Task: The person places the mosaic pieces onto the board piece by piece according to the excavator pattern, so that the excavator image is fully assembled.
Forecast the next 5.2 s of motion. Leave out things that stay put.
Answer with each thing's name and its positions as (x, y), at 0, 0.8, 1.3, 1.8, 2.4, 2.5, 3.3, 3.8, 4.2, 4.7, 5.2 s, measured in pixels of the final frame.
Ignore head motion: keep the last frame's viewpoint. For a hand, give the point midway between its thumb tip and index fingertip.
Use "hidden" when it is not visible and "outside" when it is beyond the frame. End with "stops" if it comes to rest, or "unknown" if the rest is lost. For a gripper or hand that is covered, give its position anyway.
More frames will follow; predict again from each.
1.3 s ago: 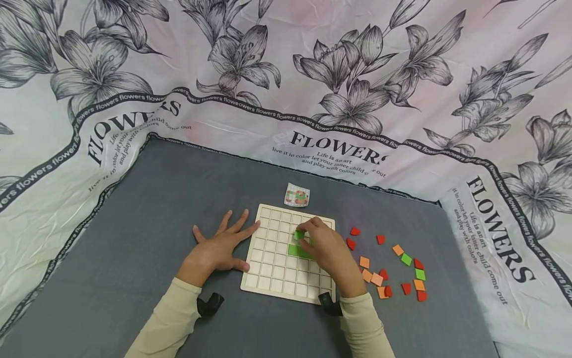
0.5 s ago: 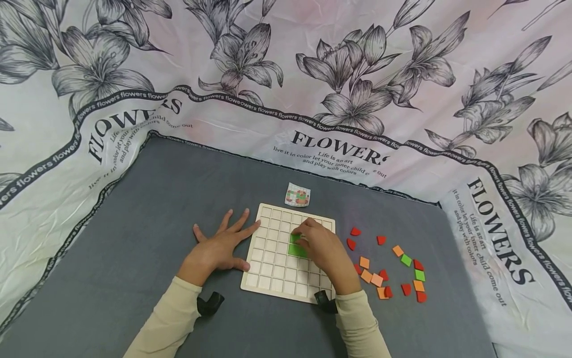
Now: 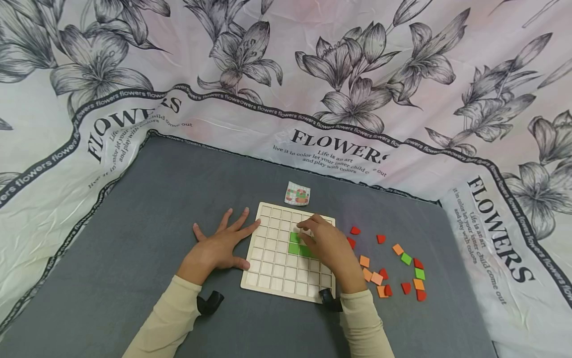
red quarter-circle tile: (352, 243) (352, 243) (352, 242) (352, 244) (322, 242) (317, 245) (294, 261) stops
right hand: (303, 232) (351, 232) (353, 242) (356, 242) (329, 243) (324, 245) (299, 260) (299, 261) (299, 261) (293, 263) (316, 251)

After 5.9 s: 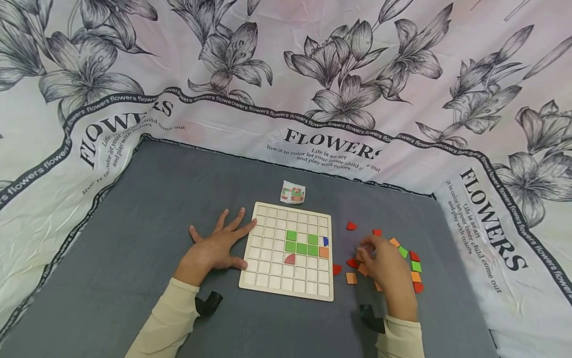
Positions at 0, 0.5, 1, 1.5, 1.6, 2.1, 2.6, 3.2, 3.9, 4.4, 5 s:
orange square tile: (359, 256) (359, 254) (353, 247) (319, 249) (313, 252) (301, 260) stops
right hand: (361, 248) (362, 254) (360, 247) (327, 249) (321, 252) (307, 263) (305, 262) (311, 259) (356, 257) (367, 268) (367, 264)

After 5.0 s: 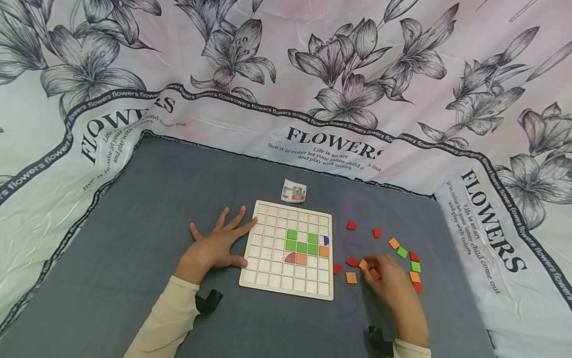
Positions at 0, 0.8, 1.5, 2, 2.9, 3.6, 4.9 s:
orange square tile: (364, 265) (324, 256) (313, 260) stops
right hand: (368, 264) (328, 259) (316, 263) (317, 265) (351, 258) (337, 270) (341, 264)

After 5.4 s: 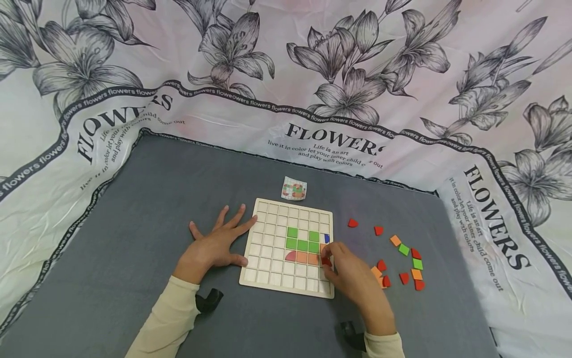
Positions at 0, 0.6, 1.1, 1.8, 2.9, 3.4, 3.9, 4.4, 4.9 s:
red quarter-circle tile: (353, 259) (353, 259) (353, 259) (353, 259) (353, 259) (353, 259) (349, 259) (346, 240) (307, 231)
right hand: (328, 262) (329, 264) (329, 264) (359, 257) (356, 260) (354, 258) (354, 260) (342, 244) (313, 230)

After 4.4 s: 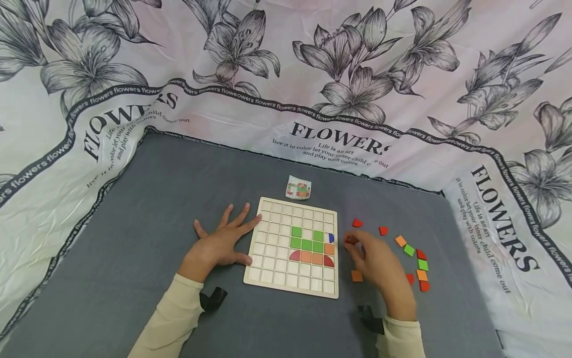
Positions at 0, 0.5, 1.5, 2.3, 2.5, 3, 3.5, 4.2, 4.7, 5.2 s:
red quarter-circle tile: (351, 241) (311, 231) stops
red quarter-circle tile: (386, 266) (386, 266) (386, 266) (386, 266) (385, 265) (382, 263) (379, 262) (359, 254) (316, 256) (299, 265)
right hand: (347, 244) (317, 230) (311, 235) (328, 230) (352, 235) (387, 261) (380, 263) (362, 254) (319, 256) (302, 265)

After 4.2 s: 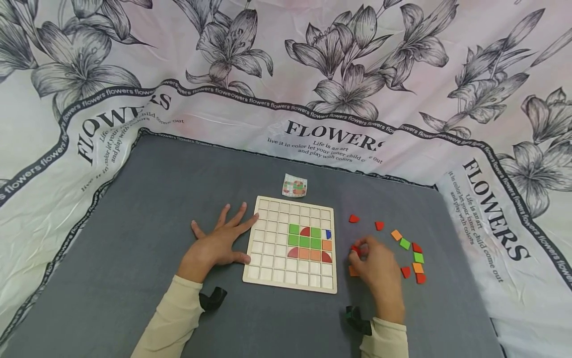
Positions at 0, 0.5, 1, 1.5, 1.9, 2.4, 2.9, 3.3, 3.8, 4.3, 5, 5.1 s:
red quarter-circle tile: (356, 250) (314, 253) (297, 262) stops
orange square tile: (381, 277) (381, 277) (381, 277) (381, 277) (381, 277) (381, 276) (382, 275) (383, 274) (365, 260) (342, 253) (307, 262) (306, 263)
right hand: (359, 250) (316, 252) (300, 262) (295, 262) (294, 262) (363, 259) (384, 275) (385, 275) (367, 261) (346, 255) (309, 263) (309, 263)

